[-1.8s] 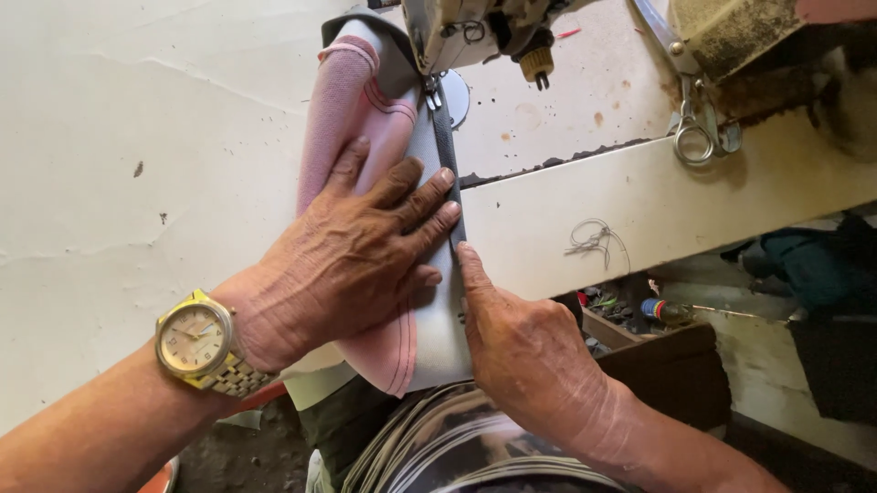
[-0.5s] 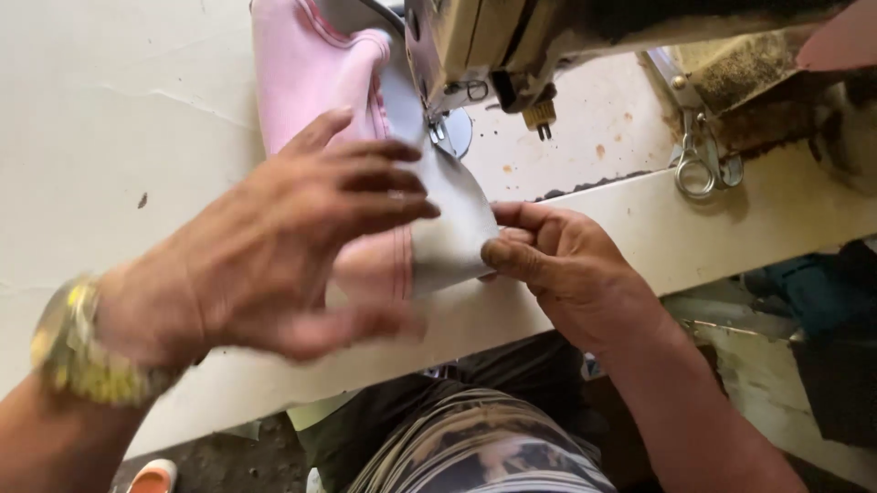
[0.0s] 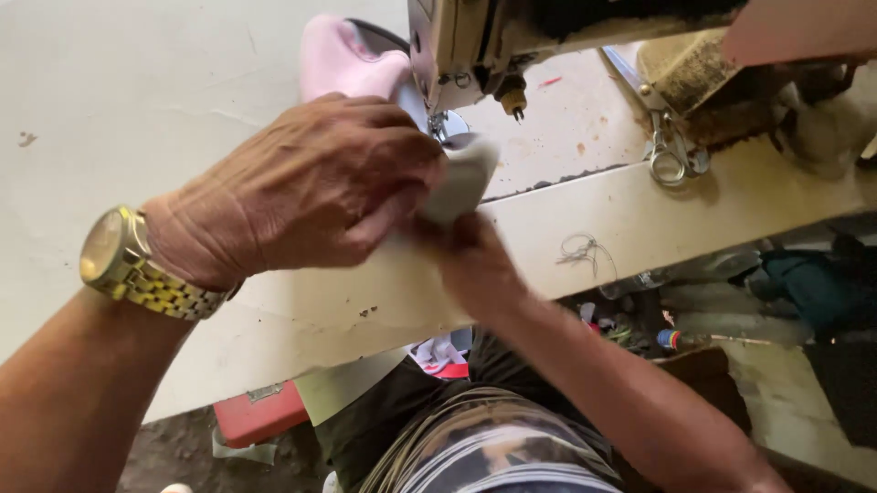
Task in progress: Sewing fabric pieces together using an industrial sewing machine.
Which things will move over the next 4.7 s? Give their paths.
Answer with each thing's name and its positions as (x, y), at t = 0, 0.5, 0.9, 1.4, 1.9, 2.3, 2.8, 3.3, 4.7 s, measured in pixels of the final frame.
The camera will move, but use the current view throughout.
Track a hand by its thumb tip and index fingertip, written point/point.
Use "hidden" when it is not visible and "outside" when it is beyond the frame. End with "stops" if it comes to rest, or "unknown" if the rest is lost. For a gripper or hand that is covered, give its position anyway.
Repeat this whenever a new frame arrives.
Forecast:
pink and grey fabric cover: (391, 123) (397, 215) (382, 203) (374, 195) (365, 178) (348, 140) (336, 131) (382, 188) (367, 168)
left hand: (443, 195)/(430, 193) (460, 289)/(410, 264) (439, 256)/(440, 187) (432, 242)/(438, 203) (428, 231)/(438, 180) (413, 184)/(423, 139) (383, 160)/(401, 172) (436, 252)/(385, 236) (433, 242)/(434, 184)
right hand: (426, 253)/(408, 249) (461, 275)/(477, 229) (463, 289)/(456, 225) (465, 286)/(452, 226) (463, 269)/(445, 208) (445, 207)/(427, 160) (420, 270)/(409, 234) (421, 292)/(419, 273) (459, 266)/(451, 233)

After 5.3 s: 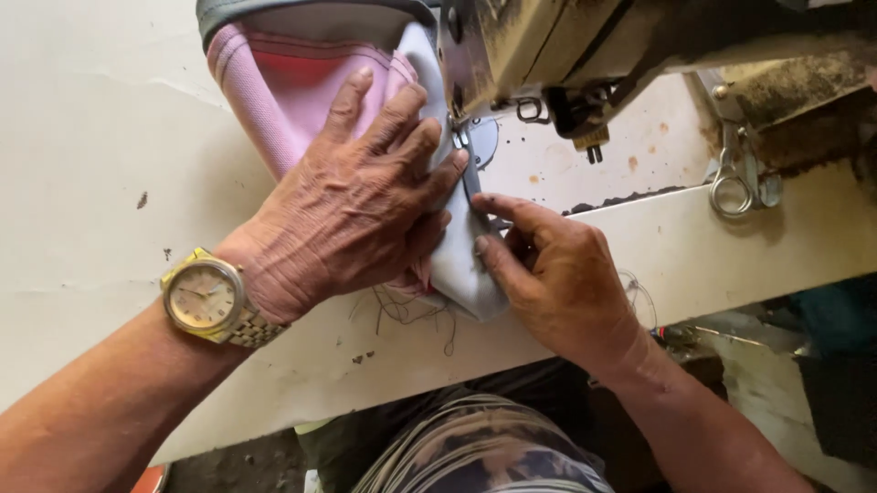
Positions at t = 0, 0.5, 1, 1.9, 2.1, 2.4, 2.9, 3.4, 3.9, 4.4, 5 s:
pink and grey fabric cover: (356, 130) (369, 105) (424, 243) (382, 261) (375, 258) (369, 252) (365, 237) (339, 183) (333, 166) (346, 157) (320, 136)
left hand: (451, 209)/(460, 143) (424, 209)/(444, 174) (515, 334)/(417, 334) (515, 356)/(521, 252) (513, 353)/(514, 261) (510, 355)/(499, 261) (492, 334)/(496, 249) (479, 263)/(486, 178) (470, 300)/(451, 247) (497, 320)/(492, 203) (488, 261)/(475, 165)
right hand: (480, 241)/(473, 194) (491, 278)/(480, 179) (494, 342)/(484, 341) (512, 366)/(551, 272) (509, 369)/(514, 296) (505, 364)/(500, 294) (503, 345)/(498, 275) (489, 281)/(479, 217) (481, 257)/(481, 206) (486, 263)/(482, 228) (477, 221)/(465, 193)

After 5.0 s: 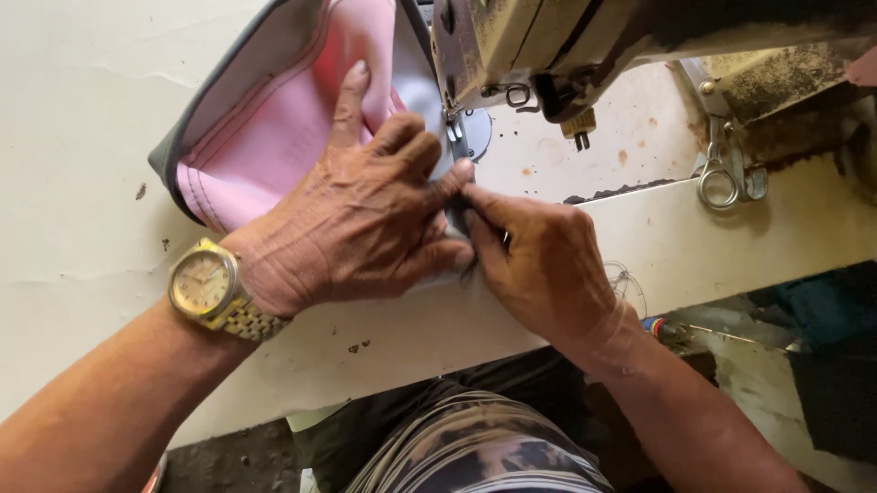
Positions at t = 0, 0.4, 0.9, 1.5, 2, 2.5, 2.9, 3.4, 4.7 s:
pink and grey fabric cover: (318, 134) (304, 125) (333, 122) (318, 133) (318, 146) (292, 104) (286, 119) (285, 112) (256, 100)
left hand: (475, 253)/(463, 163) (461, 236)/(424, 227) (482, 249)/(419, 236) (456, 298)/(470, 205) (463, 294)/(467, 201) (441, 233)/(438, 166) (439, 205)/(446, 188) (426, 203)/(444, 184) (414, 169)/(425, 157)
right hand: (465, 215)/(454, 190) (474, 200)/(464, 159) (486, 234)/(469, 217) (490, 258)/(465, 239) (487, 241)/(462, 235) (469, 194)/(444, 183) (475, 216)/(453, 198) (493, 223)/(454, 197) (547, 199)/(497, 183)

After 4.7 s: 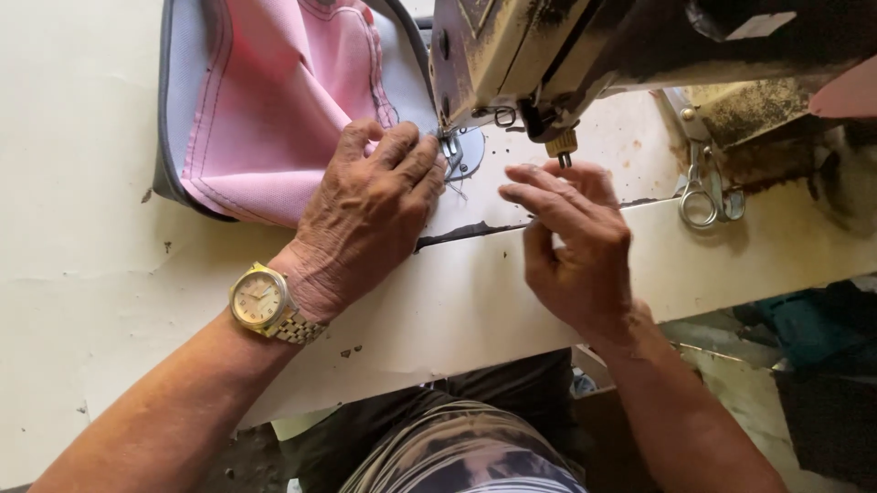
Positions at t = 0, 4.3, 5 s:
pink and grey fabric cover: (295, 107) (121, 196) (78, 205)
silver scissors: (688, 116) (693, 178) (450, 338)
left hand: (429, 176)/(439, 166) (337, 286)/(317, 233) (257, 239)/(257, 239)
right hand: (547, 208)/(502, 191) (726, 234)/(733, 201) (506, 445)/(523, 361)

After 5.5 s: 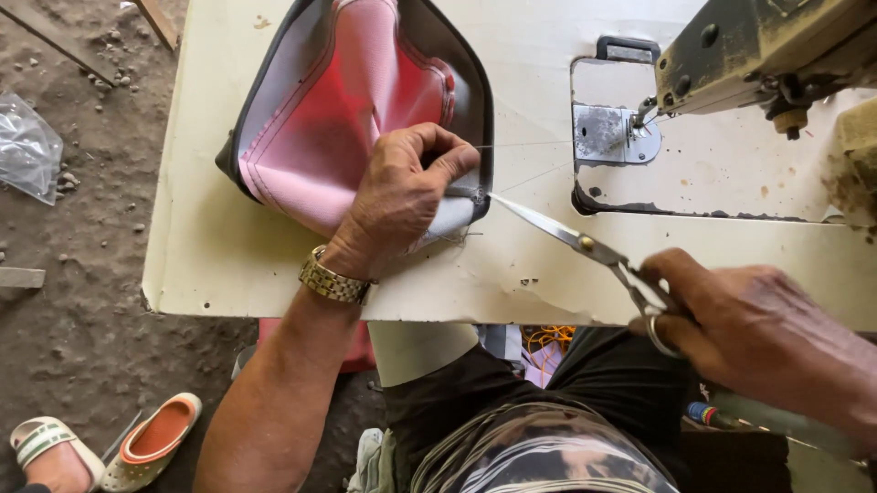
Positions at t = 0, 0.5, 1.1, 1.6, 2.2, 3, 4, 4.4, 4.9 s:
pink and grey fabric cover: (359, 120) (382, 117) (416, 111) (420, 121) (429, 145) (451, 181) (397, 167) (393, 185) (389, 178)
silver scissors: (589, 245) (544, 278) (628, 282) (562, 319) (575, 290) (526, 256) (597, 289) (556, 228) (565, 213)
left hand: (478, 153)/(472, 160) (477, 184)/(484, 171) (473, 243)/(476, 197) (468, 192)/(464, 190) (477, 193)/(469, 183) (453, 177)/(454, 165) (495, 157)/(479, 167) (480, 145)/(473, 157) (472, 133)/(465, 147)
right hand: (650, 328)/(655, 284) (632, 322)/(561, 325) (659, 374)/(621, 349) (589, 418)/(571, 381) (591, 388)/(622, 326) (584, 330)/(587, 296) (618, 388)/(633, 313) (591, 316)/(610, 245) (612, 293)/(620, 242)

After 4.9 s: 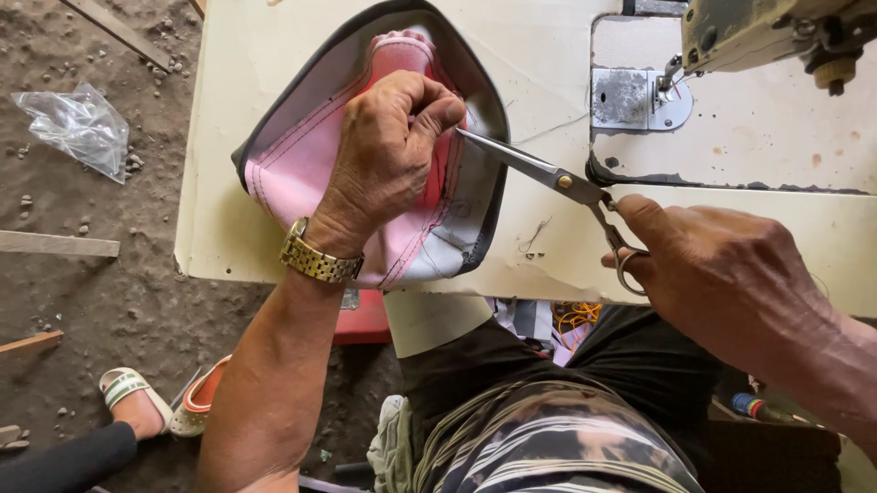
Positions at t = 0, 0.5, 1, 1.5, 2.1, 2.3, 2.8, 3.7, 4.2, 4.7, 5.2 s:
pink and grey fabric cover: (375, 151) (379, 154) (383, 143) (394, 140) (421, 136) (434, 134) (366, 165) (388, 190) (393, 163) (377, 131) (125, 342)
silver scissors: (566, 182) (564, 176) (624, 199) (568, 282) (565, 330) (584, 336) (572, 321) (539, 344) (552, 329) (589, 315) (662, 253)
left hand: (457, 100)/(453, 115) (467, 109)/(460, 118) (442, 187)/(425, 194) (431, 253)/(416, 248) (427, 233)/(407, 235) (426, 277)/(403, 269) (320, 332)/(342, 325) (391, 346)/(372, 324) (411, 305)/(404, 245) (386, 243)/(398, 227) (309, 199)/(215, 153)
right hand: (618, 266)/(624, 211) (619, 258)/(635, 201) (668, 301)/(666, 240) (603, 375)/(605, 318) (597, 423)/(566, 367) (631, 440)/(581, 390) (612, 419)/(583, 363) (590, 432)/(578, 370) (598, 429)/(596, 360) (618, 419)/(616, 358) (659, 389)/(661, 320)

